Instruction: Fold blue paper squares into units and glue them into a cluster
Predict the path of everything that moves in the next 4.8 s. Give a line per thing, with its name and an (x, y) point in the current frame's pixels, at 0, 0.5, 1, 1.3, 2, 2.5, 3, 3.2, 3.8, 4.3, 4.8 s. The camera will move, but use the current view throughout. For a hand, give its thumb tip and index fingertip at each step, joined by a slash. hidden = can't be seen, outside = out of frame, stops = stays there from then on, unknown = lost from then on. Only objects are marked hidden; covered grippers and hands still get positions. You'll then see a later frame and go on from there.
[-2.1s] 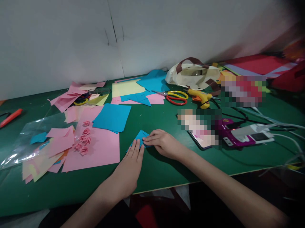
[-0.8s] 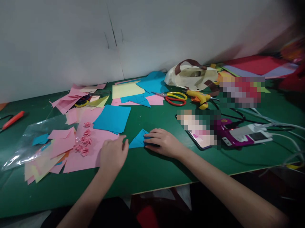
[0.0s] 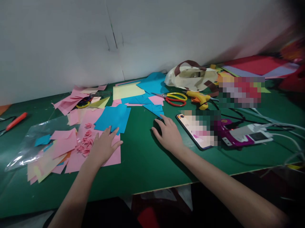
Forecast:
blue paper square: (112, 119) (131, 125) (146, 138) (146, 145) (152, 148) (152, 145) stops
left hand: (121, 140)/(119, 128) (124, 139)/(126, 130) (140, 154)/(145, 152) (150, 162)/(154, 155) (148, 163)/(151, 147) (143, 162)/(145, 152) (162, 180)/(154, 152) (168, 189)/(154, 152) (156, 184)/(155, 153) (152, 179)/(158, 153) (156, 179)/(154, 154)
right hand: (152, 128)/(154, 120) (152, 132)/(149, 116) (155, 152)/(150, 146) (159, 158)/(157, 157) (163, 152)/(165, 155) (162, 141)/(173, 149) (161, 138)/(172, 147) (161, 138)/(172, 146) (163, 140)/(162, 130) (168, 144)/(163, 143) (169, 146)/(163, 143)

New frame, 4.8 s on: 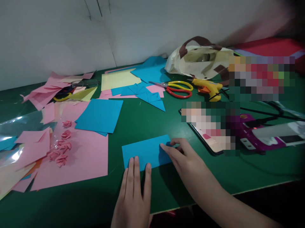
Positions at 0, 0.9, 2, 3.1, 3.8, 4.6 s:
blue paper square: (148, 152) (149, 152) (151, 153) (157, 158) (159, 150) (164, 150)
left hand: (153, 192)/(150, 164) (147, 196)/(148, 166) (140, 213)/(129, 172) (134, 198)/(145, 176) (140, 193)/(149, 178) (147, 195)/(151, 172)
right hand: (171, 152)/(162, 146) (166, 174)/(148, 162) (202, 175)/(182, 164) (170, 150)/(163, 149) (166, 177)/(157, 179) (158, 152)/(159, 157)

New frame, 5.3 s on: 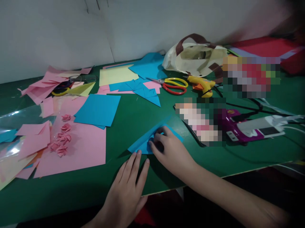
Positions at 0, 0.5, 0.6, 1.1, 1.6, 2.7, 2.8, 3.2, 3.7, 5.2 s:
left hand: (147, 187)/(149, 161) (145, 188)/(148, 161) (145, 188)/(148, 161) (146, 188)/(148, 161) (142, 181)/(147, 162) (140, 187)/(148, 164) (141, 188)/(148, 165) (143, 189)/(148, 165) (140, 185)/(148, 164) (166, 202)/(144, 155)
right hand: (151, 141)/(153, 148) (153, 142)/(155, 147) (153, 142)/(155, 148) (154, 141)/(156, 148) (154, 141)/(155, 148) (153, 143)/(156, 150) (153, 143)/(157, 151) (154, 144)/(155, 151) (154, 146)/(154, 151) (164, 163)/(151, 160)

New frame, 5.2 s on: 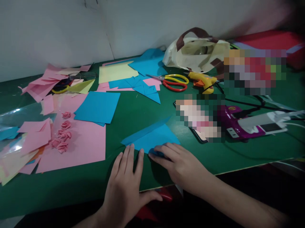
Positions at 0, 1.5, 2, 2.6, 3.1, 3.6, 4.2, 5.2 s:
blue paper square: (152, 139) (147, 166) stops
left hand: (165, 197)/(143, 151) (132, 154)/(136, 144) (131, 154)/(137, 145) (130, 155)/(137, 144) (128, 155)/(136, 144) (130, 153)/(136, 145) (131, 154)/(136, 145) (134, 157)/(136, 151)
right hand: (163, 159)/(150, 156) (150, 148)/(140, 143) (150, 151)/(139, 145) (151, 155)/(139, 144) (150, 155)/(140, 150) (151, 153)/(142, 150) (156, 151)/(143, 150) (160, 154)/(144, 148)

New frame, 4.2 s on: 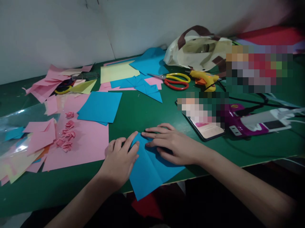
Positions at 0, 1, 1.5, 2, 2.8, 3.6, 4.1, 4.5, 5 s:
left hand: (134, 152)/(138, 144) (137, 155)/(138, 150) (139, 156)/(140, 151) (141, 160)/(139, 153) (146, 160)/(141, 145) (144, 158)/(141, 147) (145, 158)/(143, 141) (146, 160)/(145, 138) (149, 165)/(146, 138)
right hand: (159, 150)/(146, 148) (162, 152)/(147, 147) (162, 152)/(161, 141) (155, 136)/(149, 128) (156, 143)/(146, 139) (155, 144)/(146, 139) (156, 144)/(146, 140) (159, 144)/(146, 139) (165, 149)/(149, 142)

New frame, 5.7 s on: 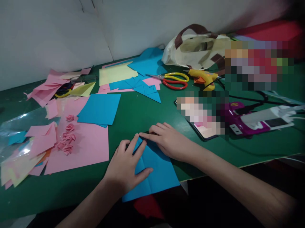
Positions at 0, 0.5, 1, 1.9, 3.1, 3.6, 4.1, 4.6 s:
blue paper square: (150, 167) (150, 166) (150, 168) (148, 129) (143, 129) stops
left hand: (150, 166)/(146, 141) (150, 166)/(146, 140) (151, 166)/(143, 139) (152, 163)/(132, 137) (145, 170)/(146, 153) (149, 178)/(145, 152) (154, 192)/(147, 152) (155, 190)/(144, 151)
right hand: (153, 139)/(140, 134) (169, 139)/(164, 144) (154, 148)/(146, 145) (146, 159)/(151, 141) (156, 142)/(160, 146) stops

